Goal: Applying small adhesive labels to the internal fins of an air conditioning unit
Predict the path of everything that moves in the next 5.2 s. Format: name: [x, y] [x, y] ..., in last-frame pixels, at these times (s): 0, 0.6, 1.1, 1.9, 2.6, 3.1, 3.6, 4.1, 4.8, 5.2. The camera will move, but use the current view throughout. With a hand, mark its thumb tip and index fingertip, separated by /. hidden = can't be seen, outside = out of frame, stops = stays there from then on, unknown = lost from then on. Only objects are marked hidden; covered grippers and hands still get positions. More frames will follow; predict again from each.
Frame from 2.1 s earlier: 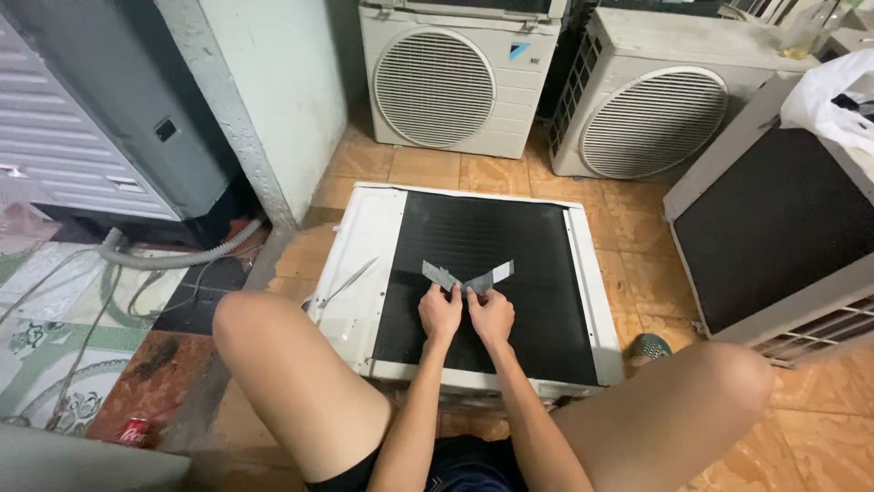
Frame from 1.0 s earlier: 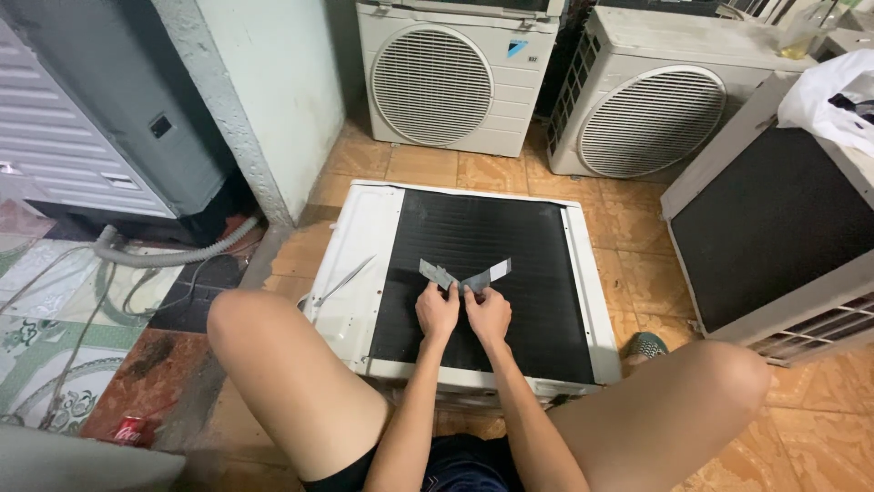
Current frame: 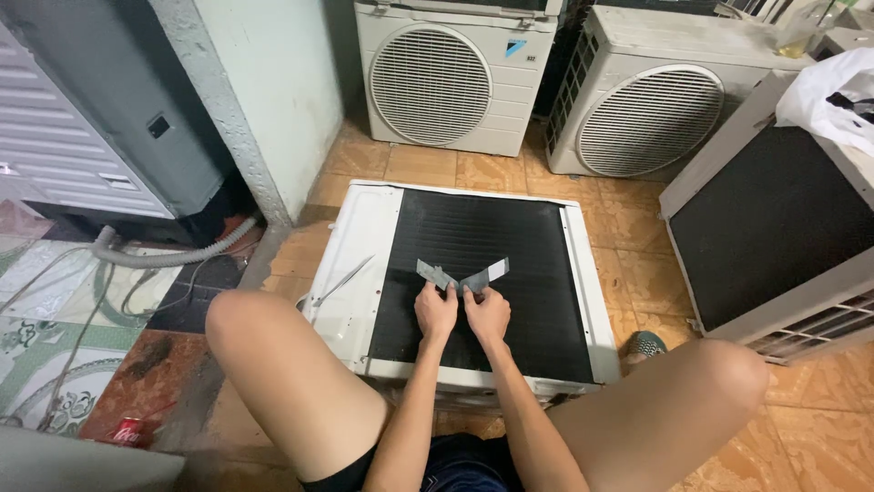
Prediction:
grey metal strip with white label: [486, 275] [486, 276] [485, 276] [482, 276] [532, 255] [497, 251] [528, 259] [494, 303] [508, 285] [511, 284]
left hand: [450, 284]/[444, 286] [450, 283]/[445, 291] [450, 284]/[443, 291] [448, 284]/[441, 286] [445, 286]/[441, 282] [448, 285]/[442, 281] [445, 286]/[440, 282] [448, 284]/[442, 290] [455, 274]/[416, 257] [460, 277]/[451, 282]
right hand: [468, 287]/[472, 304] [465, 289]/[471, 302] [463, 289]/[471, 301] [463, 289]/[470, 301] [513, 254]/[504, 264] [499, 276]/[504, 293] [530, 261]/[533, 263] [478, 291]/[480, 275] [492, 280]/[502, 277] [494, 281]/[502, 275]

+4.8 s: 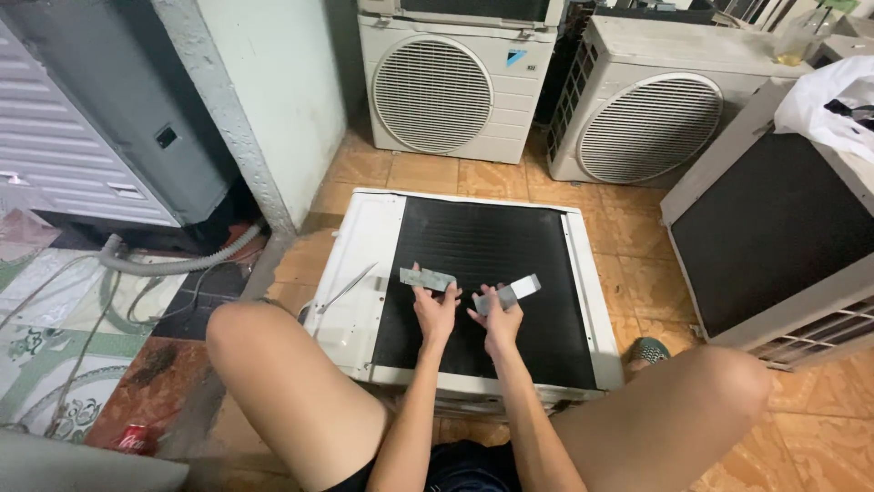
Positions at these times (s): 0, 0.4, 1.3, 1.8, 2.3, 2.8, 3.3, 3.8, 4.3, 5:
plain grey metal strip: [427, 279] [437, 278] [437, 279] [442, 274] [443, 280] [437, 278] [434, 264] [433, 288] [439, 286] [443, 286]
grey metal strip with white label: [508, 294] [512, 292] [494, 288] [495, 288] [487, 289] [489, 288] [515, 280] [499, 287] [511, 285] [502, 285]
left hand: [456, 283]/[418, 266] [461, 286]/[452, 291] [460, 293]/[455, 297] [466, 286]/[458, 288] [448, 273]/[454, 311] [446, 267]/[462, 306] [445, 253]/[461, 272] [455, 293]/[439, 275] [462, 288]/[453, 293] [467, 289]/[456, 296]
right hand: [492, 289]/[502, 285] [494, 290]/[502, 284] [470, 292]/[491, 271] [473, 290]/[473, 298] [467, 280]/[473, 314] [465, 281]/[468, 313] [485, 274]/[486, 303] [479, 297]/[481, 304] [492, 291]/[489, 301] [482, 295]/[482, 305]

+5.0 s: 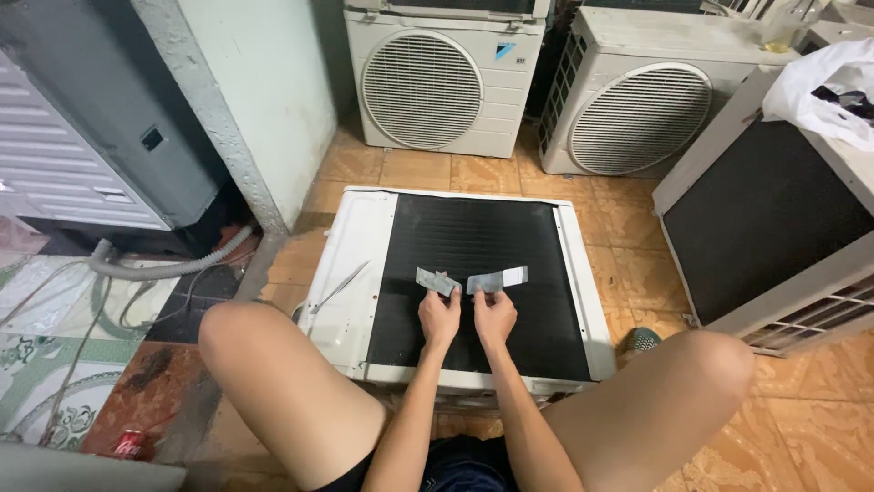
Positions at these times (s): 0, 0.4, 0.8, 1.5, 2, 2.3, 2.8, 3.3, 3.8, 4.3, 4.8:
left hand: [462, 284]/[451, 291] [463, 286]/[450, 291] [463, 285]/[448, 287] [460, 289]/[435, 269] [461, 294]/[428, 267] [465, 287]/[449, 289] [462, 289]/[447, 286] [465, 291]/[453, 296] stops

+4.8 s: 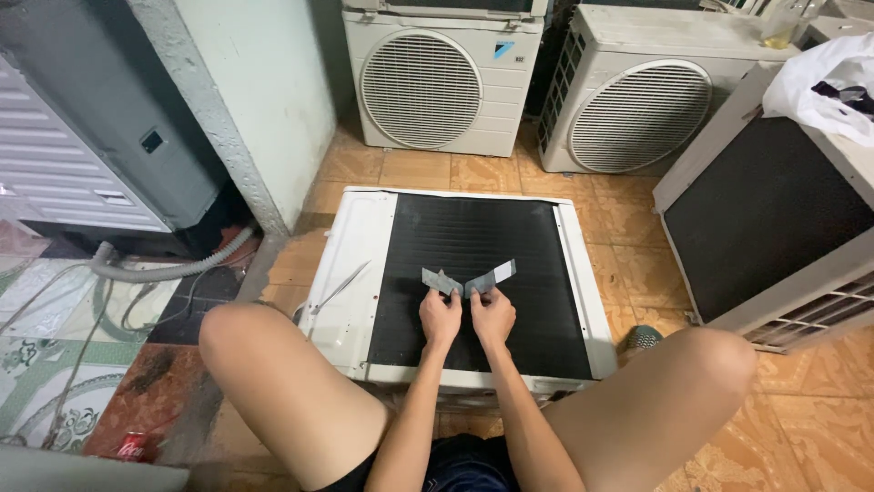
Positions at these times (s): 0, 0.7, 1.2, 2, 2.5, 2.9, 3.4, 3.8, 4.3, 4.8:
left hand: [456, 289]/[451, 297] [453, 291]/[447, 299] [452, 292]/[446, 299] [453, 290]/[449, 298] [446, 291]/[443, 293] [448, 290]/[443, 288] [447, 290]/[441, 286] [448, 289]/[443, 289] [454, 294]/[442, 280] [451, 294]/[439, 275]

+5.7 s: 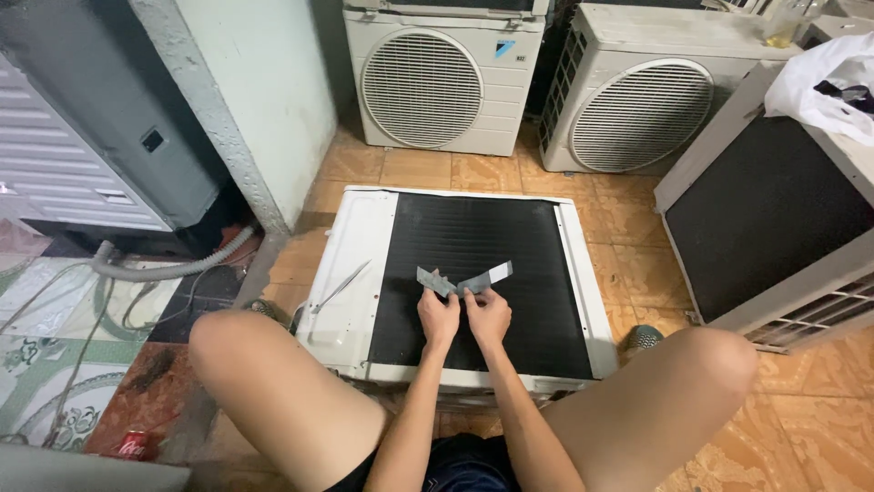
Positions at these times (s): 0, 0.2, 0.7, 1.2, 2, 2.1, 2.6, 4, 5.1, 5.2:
plain grey metal strip: [436, 282] [435, 283] [435, 283] [435, 283] [434, 281] [435, 282] [434, 282] [434, 282] [170, 370] [136, 398]
grey metal strip with white label: [485, 279] [484, 279] [483, 279] [535, 271] [653, 289] [646, 302] [651, 300] [657, 301] [824, 378] [852, 406]
left hand: [452, 294]/[438, 274] [450, 294]/[437, 273] [449, 293]/[435, 273] [451, 292]/[440, 277] [450, 293]/[443, 276] [452, 293]/[444, 278] [451, 292]/[442, 279] [451, 293]/[443, 283] [205, 327]/[195, 313] [152, 370]/[149, 367]
right hand: [467, 293]/[471, 297] [467, 293]/[471, 298] [465, 294]/[468, 299] [514, 277]/[514, 283] [636, 278]/[633, 288] [640, 290]/[631, 292] [644, 290]/[638, 298] [644, 288]/[632, 296] [789, 331]/[771, 338] [869, 398]/[841, 387]

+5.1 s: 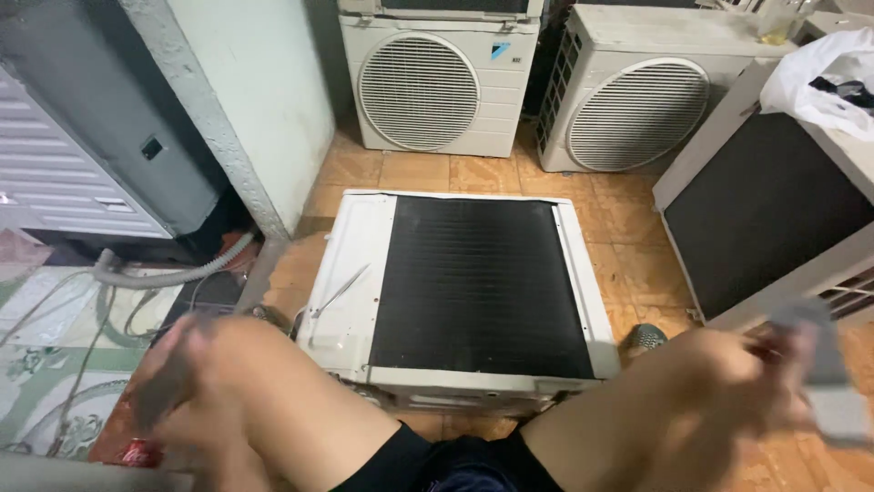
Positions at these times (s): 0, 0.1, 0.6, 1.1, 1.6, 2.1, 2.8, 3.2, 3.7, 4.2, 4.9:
plain grey metal strip: [169, 376] [136, 405] [168, 438] [173, 439] [171, 437] [175, 440] [173, 444] [173, 421] [191, 408] [197, 397] [209, 373]
grey metal strip with white label: [823, 372] [853, 400] [756, 407] [748, 421] [745, 420] [751, 426] [746, 422] [755, 420] [735, 396] [732, 383] [705, 344]
left hand: [203, 333]/[194, 319] [152, 376]/[149, 374] [180, 400]/[188, 375] [193, 402]/[193, 384] [209, 411]/[208, 407] [166, 421]/[176, 410] [153, 430]/[164, 411] [190, 378]/[219, 406] [209, 427]/[230, 431] [191, 380]/[208, 368] [215, 352]/[215, 327]
right hand: [787, 326]/[770, 333] [870, 391]/[842, 381] [751, 370]/[730, 353] [747, 384]/[716, 377] [742, 386]/[709, 380] [752, 390]/[715, 385] [746, 385]/[713, 381] [750, 383]/[722, 372] [737, 410]/[718, 406] [744, 364]/[729, 363] [691, 327]/[701, 317]

